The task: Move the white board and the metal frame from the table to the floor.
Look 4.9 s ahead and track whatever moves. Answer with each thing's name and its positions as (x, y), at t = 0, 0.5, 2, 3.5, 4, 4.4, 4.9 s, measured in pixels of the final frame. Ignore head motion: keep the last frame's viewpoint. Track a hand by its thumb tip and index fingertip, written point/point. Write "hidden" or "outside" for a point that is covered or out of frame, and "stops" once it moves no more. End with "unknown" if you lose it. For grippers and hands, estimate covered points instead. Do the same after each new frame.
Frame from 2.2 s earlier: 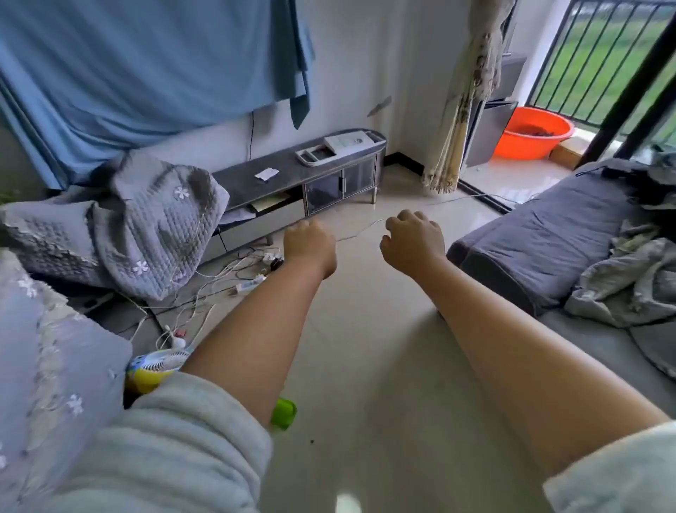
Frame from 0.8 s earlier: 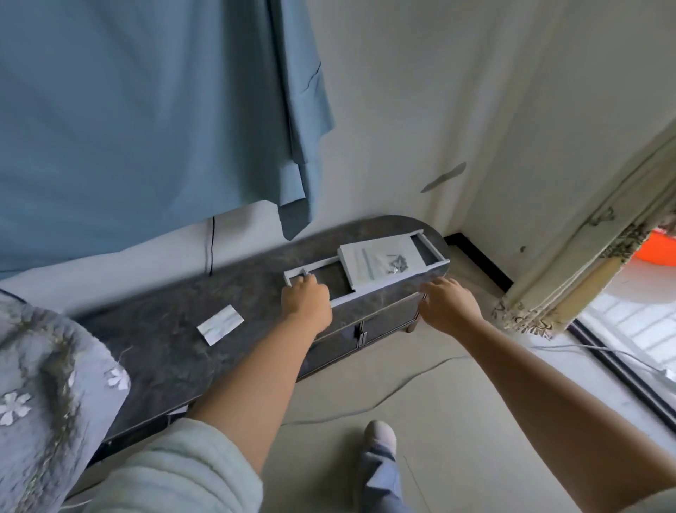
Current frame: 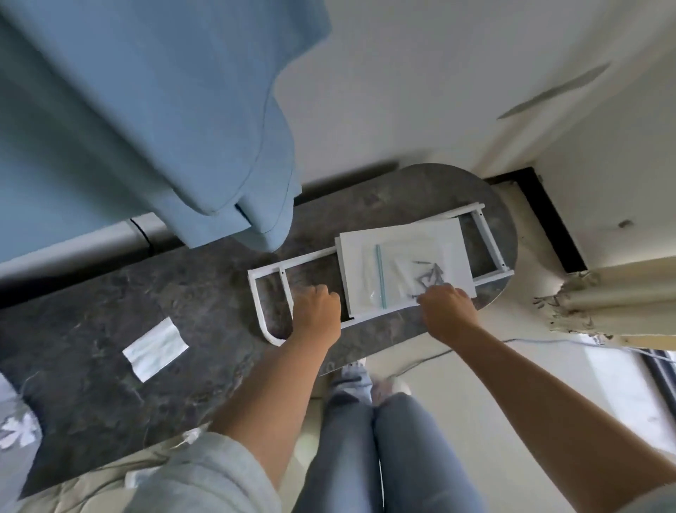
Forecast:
white board: (406, 267) (406, 267) (370, 354) outside outside outside outside
clear zip bag of screws: (407, 272) (407, 272) (449, 320) outside outside outside outside
left hand: (331, 310)/(329, 297) (355, 336)/(343, 293) (340, 372)/(327, 378) outside outside outside outside
right hand: (427, 305)/(418, 298) (418, 321)/(396, 295) (444, 296)/(449, 296) outside outside outside outside

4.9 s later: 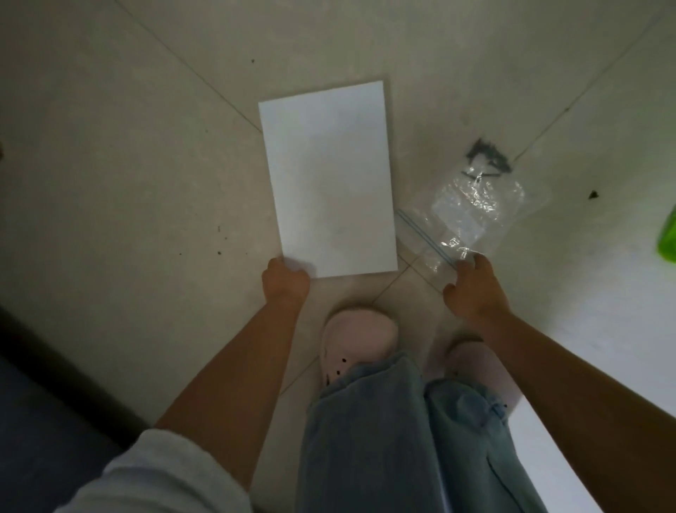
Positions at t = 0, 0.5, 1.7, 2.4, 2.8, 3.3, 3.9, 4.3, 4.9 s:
white board: (330, 182) (348, 174) stops
left hand: (297, 273)/(277, 266) (522, 221)/(515, 196) unknown
right hand: (451, 284)/(458, 257) outside/(669, 226) unknown

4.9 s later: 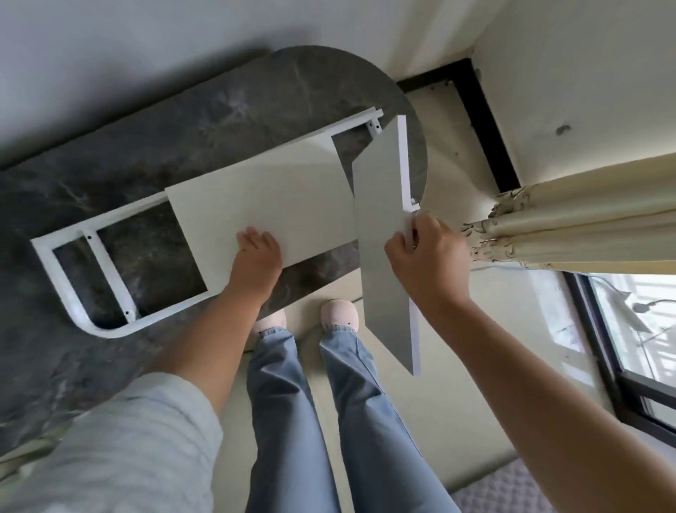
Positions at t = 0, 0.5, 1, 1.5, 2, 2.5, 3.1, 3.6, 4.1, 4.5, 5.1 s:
white board: (384, 243) (348, 155) (169, 333) outside outside outside outside outside outside outside outside
white board: (264, 212) (207, 222) (32, 505) outside outside outside outside outside outside outside hidden
left hand: (259, 264)/(255, 232) (206, 276)/(209, 260) outside outside outside outside outside outside outside outside outside
right hand: (404, 238)/(415, 248) (378, 134)/(390, 159) (122, 371)/(107, 423) outside outside outside outside outside outside outside outside

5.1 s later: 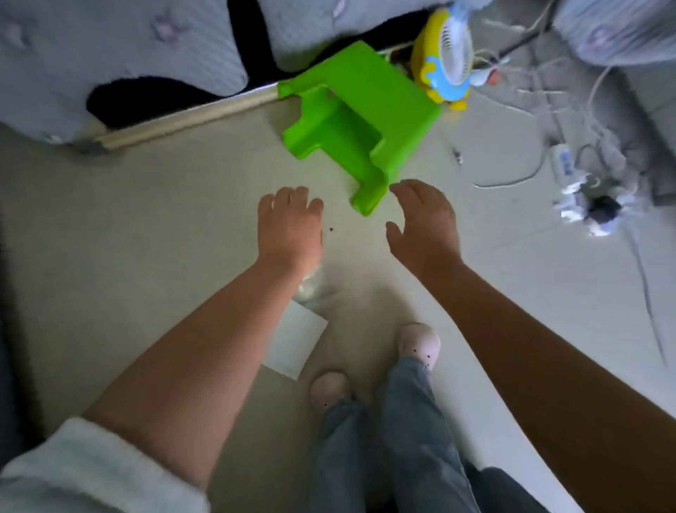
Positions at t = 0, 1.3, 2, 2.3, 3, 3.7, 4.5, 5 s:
left hand: (305, 222)/(308, 199) outside outside outside outside outside outside outside
right hand: (393, 240)/(393, 205) outside outside outside outside outside outside outside

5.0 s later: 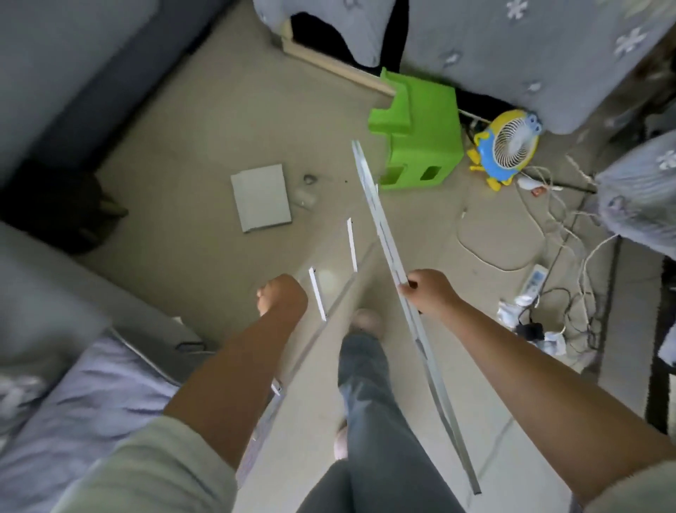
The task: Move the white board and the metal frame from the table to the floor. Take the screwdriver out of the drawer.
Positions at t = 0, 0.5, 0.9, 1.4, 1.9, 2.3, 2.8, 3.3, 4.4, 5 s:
white ladder-shaped metal frame: (407, 301) (308, 158) (259, 124) (269, 141) (262, 167) (254, 175) (258, 178) (258, 178) hidden hidden
white ladder-shaped metal frame: (301, 328) (226, 189) (216, 160) (262, 184) (271, 184) (271, 184) (271, 184) (271, 184) hidden hidden
left hand: (285, 292)/(283, 287) (200, 172)/(202, 174) (188, 135)/(194, 143) (232, 175)/(234, 181) (218, 188)/(216, 188) (232, 214)/(230, 208) (246, 171)/(251, 171) (302, 104)/(300, 110) outside outside
right hand: (403, 283)/(421, 291) (314, 155)/(319, 148) (267, 124)/(266, 118) (270, 151)/(273, 148) (270, 188)/(268, 186) (268, 188)/(266, 193) (276, 164)/(280, 165) (329, 114)/(333, 113) outside outside

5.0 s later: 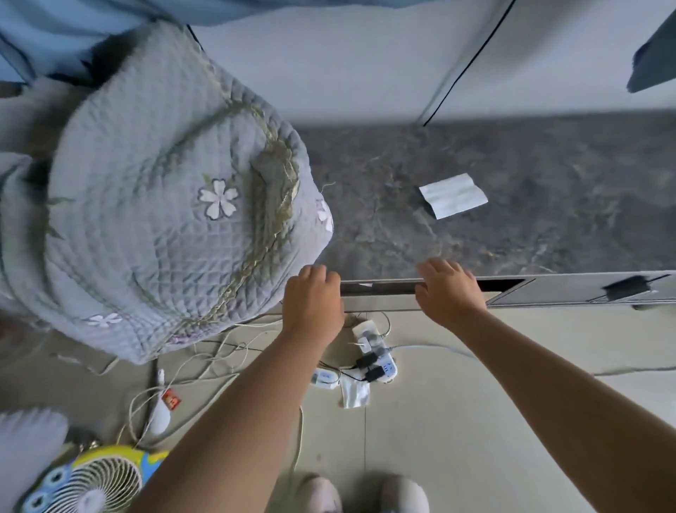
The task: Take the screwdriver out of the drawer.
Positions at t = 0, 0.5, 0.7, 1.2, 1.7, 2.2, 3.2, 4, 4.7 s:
wooden drawer with gray front: (386, 303) (386, 303) (386, 303) (383, 302) (384, 324) (389, 350) (384, 350) (390, 351) (390, 322)
thin clear-handled screwdriver: hidden hidden hidden hidden hidden (424, 311) (428, 312) (449, 351) (438, 339)
left hand: (333, 291)/(332, 283) (368, 261)/(356, 247) (368, 263)/(359, 238) (368, 271)/(361, 253) (378, 274)/(364, 255) (370, 277)/(381, 264) (369, 290)/(371, 269) (362, 291)/(369, 266) (365, 288)/(381, 261)
right hand: (422, 279)/(418, 266) (405, 273)/(416, 261) (404, 275)/(414, 261) (399, 311)/(405, 297) (403, 328)/(406, 335) (405, 352)/(409, 352) (411, 307)/(407, 292) (407, 355)/(414, 333) (414, 323)/(414, 312)

